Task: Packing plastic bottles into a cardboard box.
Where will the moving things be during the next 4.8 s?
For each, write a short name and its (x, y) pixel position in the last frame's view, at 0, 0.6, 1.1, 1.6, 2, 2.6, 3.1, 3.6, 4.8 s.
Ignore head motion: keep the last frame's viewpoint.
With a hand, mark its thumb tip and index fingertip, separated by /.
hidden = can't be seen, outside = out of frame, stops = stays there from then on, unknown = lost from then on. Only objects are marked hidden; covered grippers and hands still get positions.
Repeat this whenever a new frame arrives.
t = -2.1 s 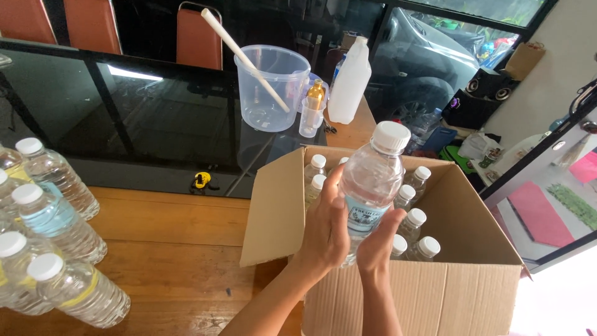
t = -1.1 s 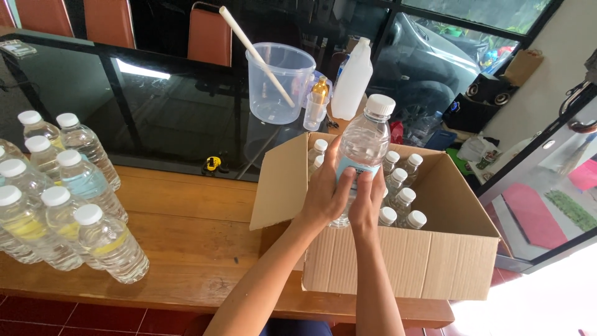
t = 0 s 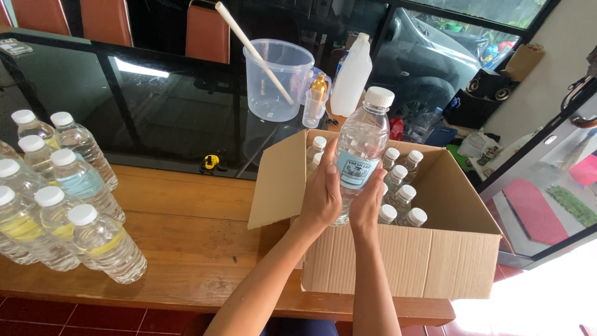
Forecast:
clear bottle with blue label: (358, 159) (356, 158) (353, 158) (355, 160) (356, 161) (353, 161) (359, 161) (399, 154) (426, 181)
left hand: (338, 171)/(336, 138) (330, 169)/(338, 138) (327, 170)/(334, 139) (333, 170)/(339, 147) (346, 169)/(342, 148) (351, 161)/(341, 151) (376, 177)/(350, 142) (408, 171)/(383, 138) (419, 173)/(430, 170)
right hand: (380, 165)/(370, 143) (377, 167)/(370, 144) (367, 169)/(367, 148) (362, 169)/(358, 152) (372, 164)/(361, 153) (370, 155)/(357, 157) (395, 136)/(393, 117) (413, 112)/(423, 115) (428, 174)/(427, 172)

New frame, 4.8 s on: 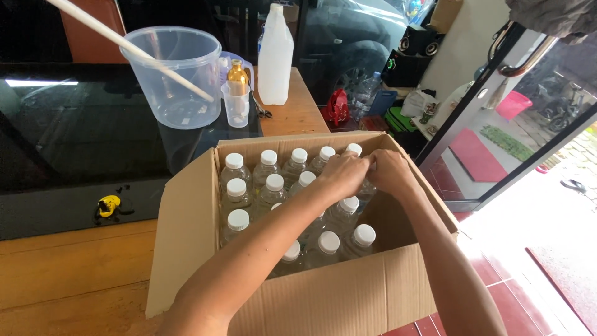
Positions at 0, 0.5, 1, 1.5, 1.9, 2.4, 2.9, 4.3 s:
clear bottle with yellow label: outside outside outside outside outside outside outside (281, 240)
left hand: (356, 174)/(368, 166) (352, 181)/(360, 173) (263, 207)/(273, 167) outside outside outside outside (157, 246)/(164, 221)
right hand: (368, 169)/(367, 165) (364, 181)/(362, 164) (284, 182)/(276, 168) (14, 328)/(4, 309) outside outside outside (396, 241)/(376, 272)

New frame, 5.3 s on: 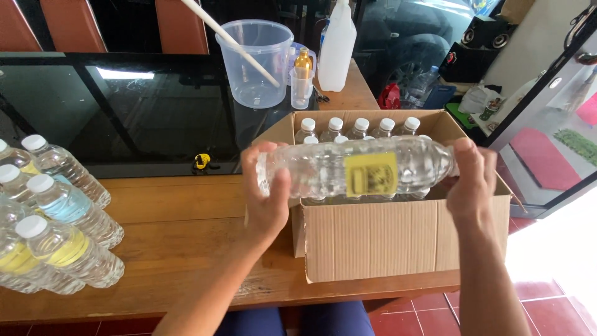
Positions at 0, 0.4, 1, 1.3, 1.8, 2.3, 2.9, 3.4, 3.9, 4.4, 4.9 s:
clear bottle with yellow label: (362, 170) (364, 167) (378, 131) (340, 143) (335, 142) (337, 145) (335, 146) (333, 146) (337, 146) stops
left hand: (282, 169)/(275, 150) (300, 172)/(318, 178) (320, 182)/(312, 165) (312, 150)/(316, 122) (334, 153)/(325, 125) (310, 151)/(320, 129) (333, 157)/(322, 130) (302, 154)/(324, 125) (314, 163)/(319, 130) (327, 175)/(313, 131) (306, 166)/(316, 130)
right hand: (462, 143)/(461, 149) (451, 122)/(436, 133) (334, 162)/(394, 120) (315, 178)/(364, 119) (355, 158)/(357, 120) (352, 154)/(337, 135) (346, 157)/(349, 123) (341, 150)/(349, 118) (340, 156)/(353, 124) (339, 163)/(358, 131) (365, 161)/(352, 123)

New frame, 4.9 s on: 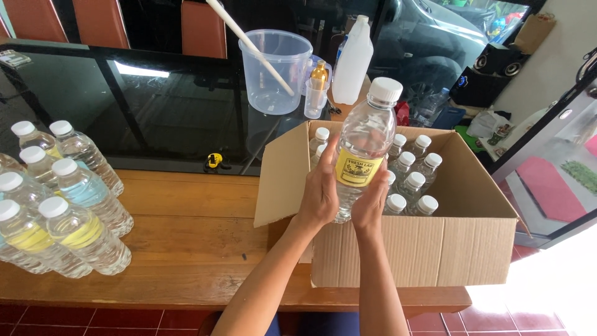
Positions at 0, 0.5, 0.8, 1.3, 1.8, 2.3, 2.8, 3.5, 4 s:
clear bottle with yellow label: (362, 154) (361, 153) (360, 156) (356, 154) (363, 157) (359, 156) (354, 196) (430, 168) (501, 142)
left hand: (328, 168)/(338, 135) (330, 170)/(341, 139) (349, 165)/(344, 151) (339, 168)/(333, 134) (357, 175)/(342, 136) (348, 168)/(338, 136) (340, 230)/(338, 168) (413, 187)/(408, 139) (510, 149)/(528, 95)
right hand: (384, 167)/(373, 131) (380, 171)/(372, 144) (386, 167)/(373, 141) (378, 159)/(365, 138) (392, 166)/(379, 147) (388, 150)/(375, 139) (394, 207)/(382, 173) (442, 139)/(460, 134) (519, 104)/(532, 109)

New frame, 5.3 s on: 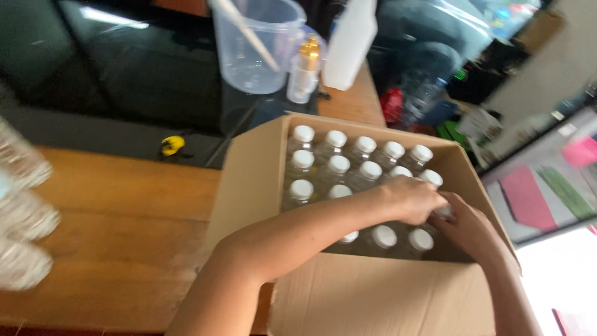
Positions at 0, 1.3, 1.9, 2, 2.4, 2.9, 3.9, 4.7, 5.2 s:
clear bottle with yellow label: (14, 263) (14, 263) (36, 261) (74, 270) (153, 314) outside (358, 192) (346, 213) (381, 194)
left hand: (424, 208)/(435, 207) outside (56, 281)/(18, 276) (97, 308)/(64, 302) outside/(48, 334) outside (303, 204)/(290, 154) (319, 287)/(324, 247) (289, 163)/(303, 168)
right hand: (429, 219)/(435, 197) outside (20, 269)/(40, 242) (102, 282)/(116, 268) (191, 311)/(198, 308) outside (454, 199)/(433, 210) (410, 177)/(396, 185) (535, 220)/(516, 222)

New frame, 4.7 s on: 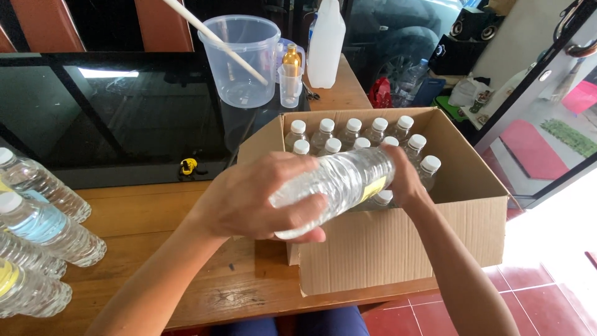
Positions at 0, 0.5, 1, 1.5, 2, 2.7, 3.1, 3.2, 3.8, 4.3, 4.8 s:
clear bottle with yellow label: (340, 185) (360, 159) (371, 121) (362, 147) (336, 157) stops
left hand: (322, 233)/(315, 193) (282, 149)/(297, 155) (289, 161)/(290, 151) (325, 158)/(324, 130) (327, 163)/(320, 129) (303, 158)/(315, 131) (330, 170)/(310, 127) (328, 167)/(311, 125) (303, 166)/(312, 122) (322, 176)/(308, 133) (305, 171)/(311, 133)
right hand: (389, 145)/(381, 155) (454, 138)/(460, 150) (402, 126)/(419, 110) (334, 177)/(380, 118) (348, 166)/(354, 121) (348, 149)/(338, 134) (343, 157)/(345, 135) (338, 156)/(343, 134) (335, 155)/(358, 125) (329, 167)/(359, 132) (348, 162)/(359, 131)

